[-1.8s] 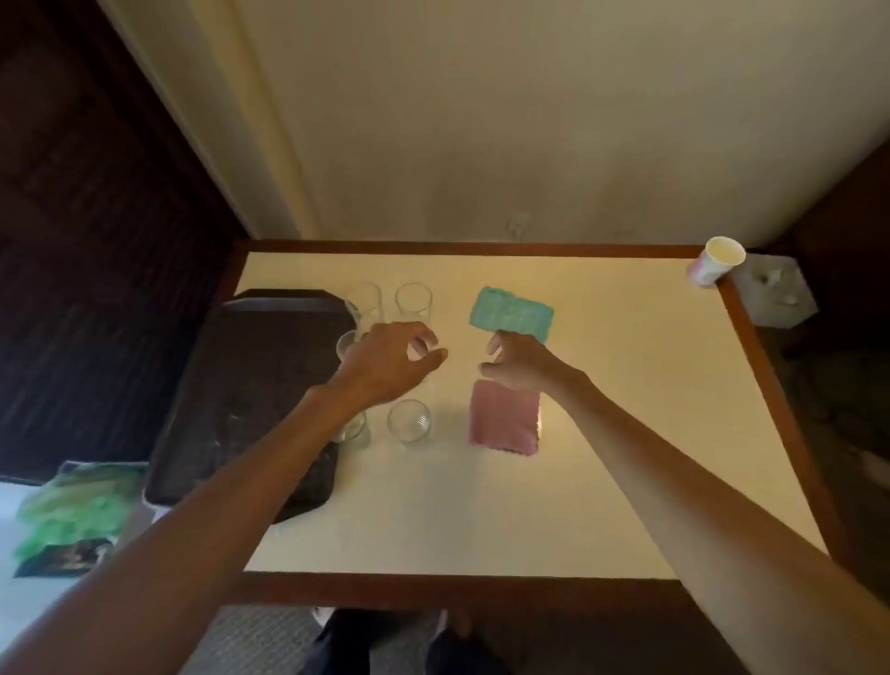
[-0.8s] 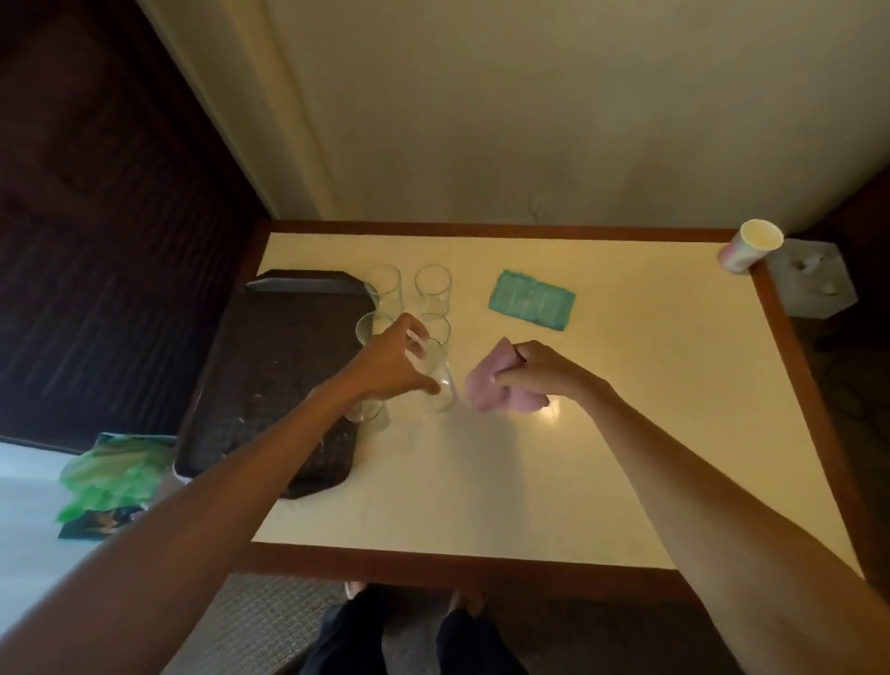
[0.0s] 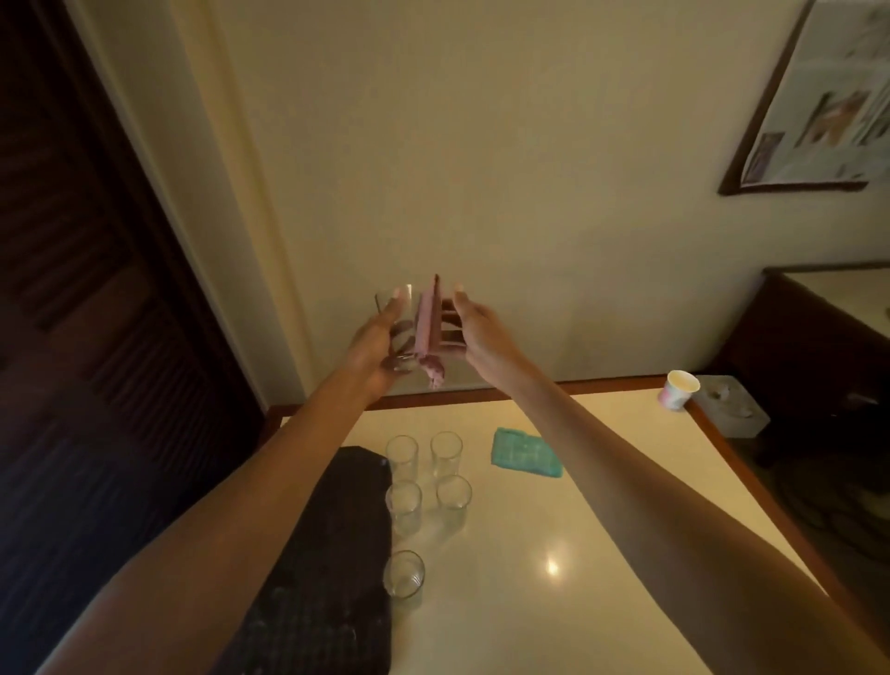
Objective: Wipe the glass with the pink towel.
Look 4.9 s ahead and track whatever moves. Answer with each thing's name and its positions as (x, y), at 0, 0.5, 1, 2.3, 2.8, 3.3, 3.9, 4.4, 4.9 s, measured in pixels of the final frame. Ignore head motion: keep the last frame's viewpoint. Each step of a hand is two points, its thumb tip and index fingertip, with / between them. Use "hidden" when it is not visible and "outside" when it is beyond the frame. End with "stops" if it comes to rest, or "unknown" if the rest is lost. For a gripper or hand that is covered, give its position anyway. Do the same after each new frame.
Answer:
clear drinking glass: (399, 327) (378, 302) (392, 297) (410, 271) (390, 260) (383, 238) (394, 234) (404, 237) (379, 227)
pink towel: (430, 330) (400, 317) (401, 274) (425, 264) (407, 229) (394, 278) (410, 281) (417, 230) (398, 193)
left hand: (406, 296)/(417, 315) (371, 270)/(412, 283) (383, 255)/(420, 267) (382, 217)/(420, 246) (374, 229)/(412, 244) (342, 195)/(373, 232) (379, 183)/(387, 216) (376, 180)/(426, 225) (367, 187)/(409, 205)
right hand: (450, 293)/(429, 311) (396, 296)/(409, 291) (407, 243)/(406, 244) (441, 203)/(403, 257) (396, 220)/(415, 219) (407, 218)/(384, 262) (426, 212)/(381, 254) (438, 157)/(399, 216) (389, 180)/(407, 181)

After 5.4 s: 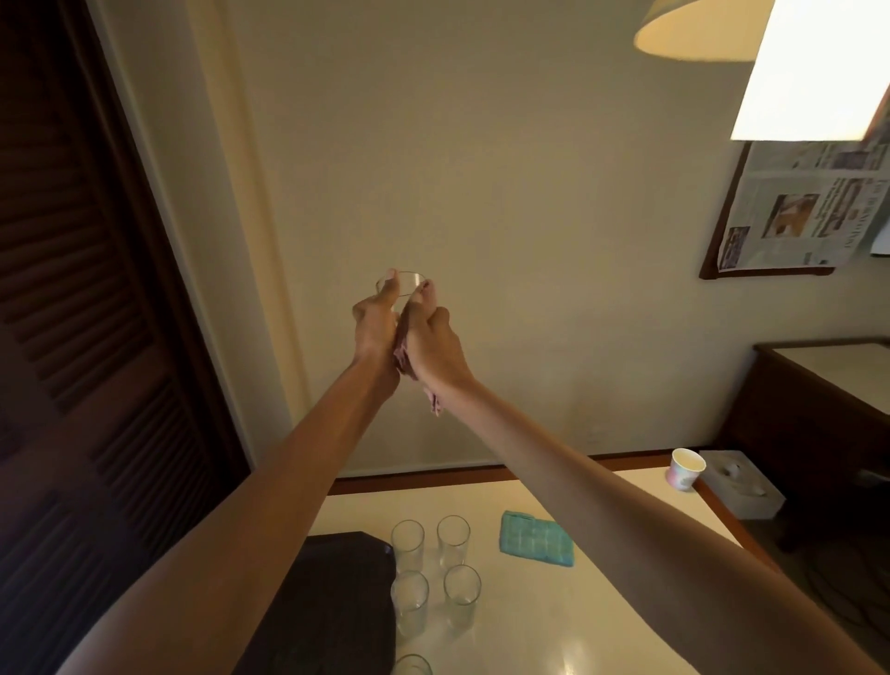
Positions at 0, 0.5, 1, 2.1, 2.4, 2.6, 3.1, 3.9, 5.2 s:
pink towel: (407, 348) (421, 337) (413, 296) (396, 298) (411, 307) (405, 341) (407, 296) (410, 346) (425, 341)
left hand: (398, 263)/(409, 295) (406, 264)/(425, 291) (379, 273)/(429, 296) (375, 273)/(406, 292) (384, 271)/(426, 296) (381, 257)/(407, 297) (371, 270)/(420, 288) (388, 276)/(412, 304) (404, 275)/(415, 297)
right hand: (418, 294)/(403, 324) (437, 270)/(392, 309) (424, 241)/(405, 285) (393, 283)/(409, 293) (426, 252)/(404, 293) (415, 272)/(381, 326) (411, 243)/(405, 286) (423, 284)/(385, 325) (433, 282)/(395, 315)

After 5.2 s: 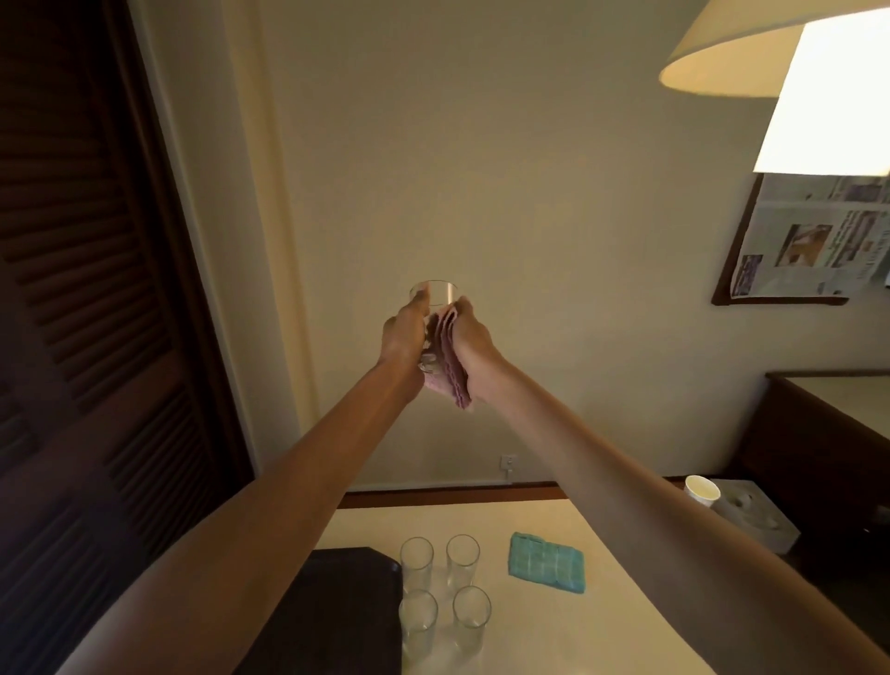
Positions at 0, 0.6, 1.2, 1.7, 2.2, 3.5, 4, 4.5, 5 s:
clear drinking glass: (434, 322) (437, 331) (443, 346) (443, 349) (424, 344) (415, 329) (420, 348) (417, 376) (410, 387)
pink towel: (448, 356) (446, 369) (453, 378) (456, 352) (434, 311) (422, 333) (426, 404) (435, 407) (442, 422)
left hand: (430, 292)/(439, 313) (431, 288)/(443, 316) (431, 302)/(445, 331) (427, 299)/(464, 321) (401, 308)/(446, 322) (396, 277)/(439, 305) (430, 304)/(414, 322) (403, 341)/(408, 379) (398, 348)/(396, 378)
right hand: (458, 299)/(419, 330) (462, 310)/(422, 337) (471, 318)/(431, 347) (470, 286)/(430, 328) (433, 290)/(441, 308) (430, 267)/(409, 306) (455, 352)/(406, 377) (451, 352)/(438, 377) (452, 366)/(425, 397)

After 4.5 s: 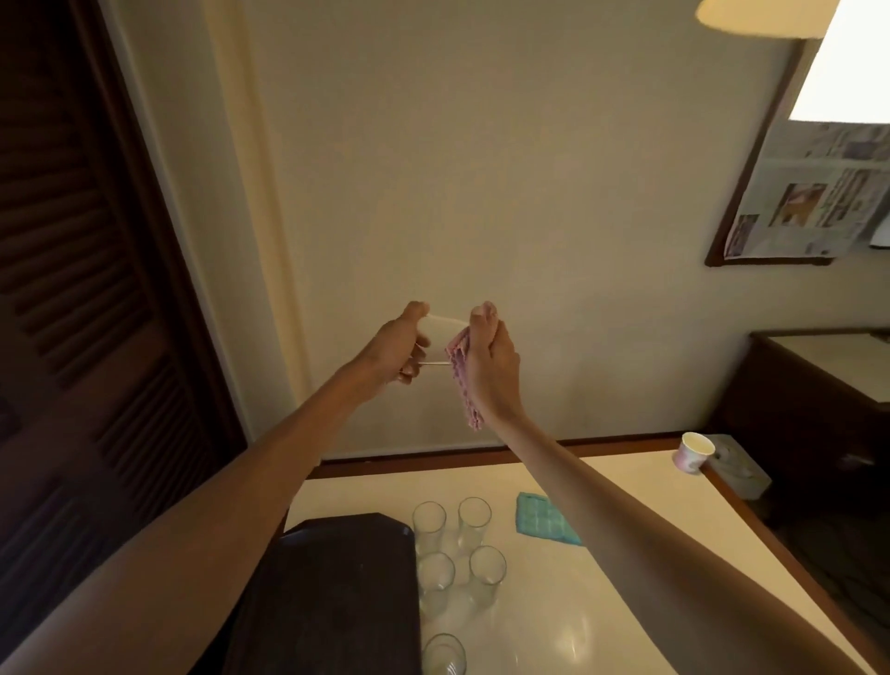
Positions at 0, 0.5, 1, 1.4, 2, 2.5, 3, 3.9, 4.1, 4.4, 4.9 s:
clear drinking glass: (439, 341) (433, 352) (425, 350) (439, 352) (468, 339) (481, 343) (486, 345) (514, 384) (536, 455) (573, 554) (576, 609)
pink towel: (462, 373) (469, 388) (471, 381) (484, 381) (510, 368) (515, 378) (519, 378) (563, 417) (587, 470) (617, 529) (632, 577)
left hand: (423, 304)/(429, 345) (423, 311)/(418, 343) (414, 312)/(406, 332) (424, 307)/(417, 332) (444, 291)/(439, 331) (458, 305)/(461, 349) (463, 316)/(474, 353) (495, 352)/(477, 363) (529, 419)/(500, 423) (581, 543)/(546, 524) (592, 634)/(566, 589)
right hand: (480, 314)/(463, 341) (478, 330)/(449, 363) (467, 322)/(442, 365) (473, 337)/(456, 368) (500, 320)/(484, 349) (517, 318)/(502, 352) (530, 314)/(516, 349) (568, 367)/(551, 398) (592, 418)/(578, 441) (618, 483)/(604, 509) (626, 531)/(623, 555)

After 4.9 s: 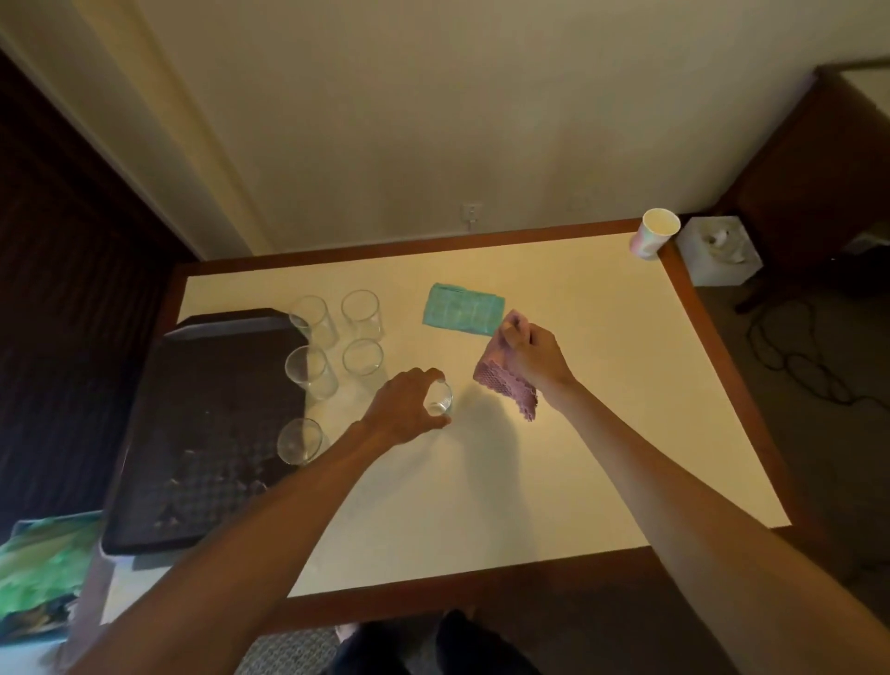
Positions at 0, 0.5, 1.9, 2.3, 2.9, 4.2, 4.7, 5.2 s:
clear drinking glass: (437, 398) (435, 406) (435, 406) (435, 406) (435, 406) (430, 406) (414, 355) (381, 264)
pink towel: (503, 369) (477, 344) (385, 265) (392, 277) (398, 277) (453, 395) (440, 359) (405, 266)
left hand: (452, 418)/(440, 378) (433, 345)/(433, 335) (349, 249)/(346, 240) (366, 295)/(371, 267) (367, 283)/(384, 275) (448, 434)/(431, 391) (419, 387)/(419, 338) (391, 286)/(393, 245)
right hand: (507, 324)/(501, 348) (479, 291)/(479, 311) (409, 248)/(415, 220) (408, 290)/(409, 253) (424, 286)/(431, 274) (442, 384)/(459, 412) (425, 356)/(449, 375) (406, 267)/(404, 277)

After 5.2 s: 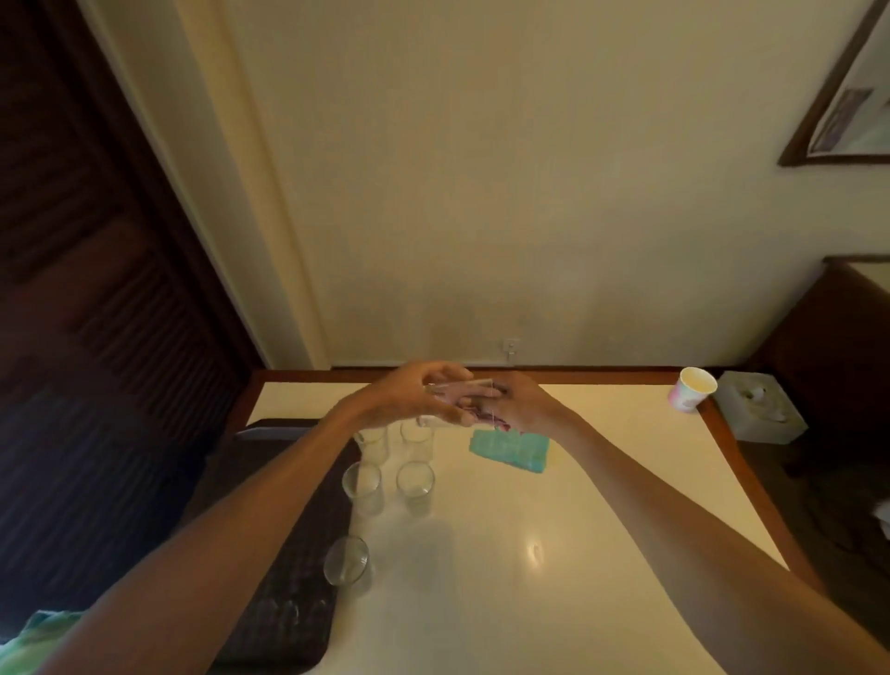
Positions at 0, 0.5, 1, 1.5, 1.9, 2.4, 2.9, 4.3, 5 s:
clear drinking glass: (460, 402) (444, 359) (443, 351) (449, 340) (430, 331) (432, 313) (433, 316) (371, 315) (360, 313)
pink towel: (476, 404) (450, 365) (446, 354) (451, 343) (434, 332) (437, 318) (437, 322) (398, 327) (394, 325)
left hand: (468, 422)/(469, 385) (428, 334)/(456, 355) (425, 326)/(447, 345) (426, 306)/(439, 321) (415, 287)/(432, 308) (420, 261)/(423, 293) (403, 252)/(423, 289) (359, 241)/(370, 290) (354, 237)/(375, 283)
right hand: (476, 404)/(474, 413) (479, 363)/(468, 351) (465, 340)/(470, 340) (465, 332)/(467, 331) (472, 319)/(473, 314) (465, 339)/(473, 317) (462, 323)/(470, 314) (375, 296)/(399, 342) (382, 304)/(403, 342)

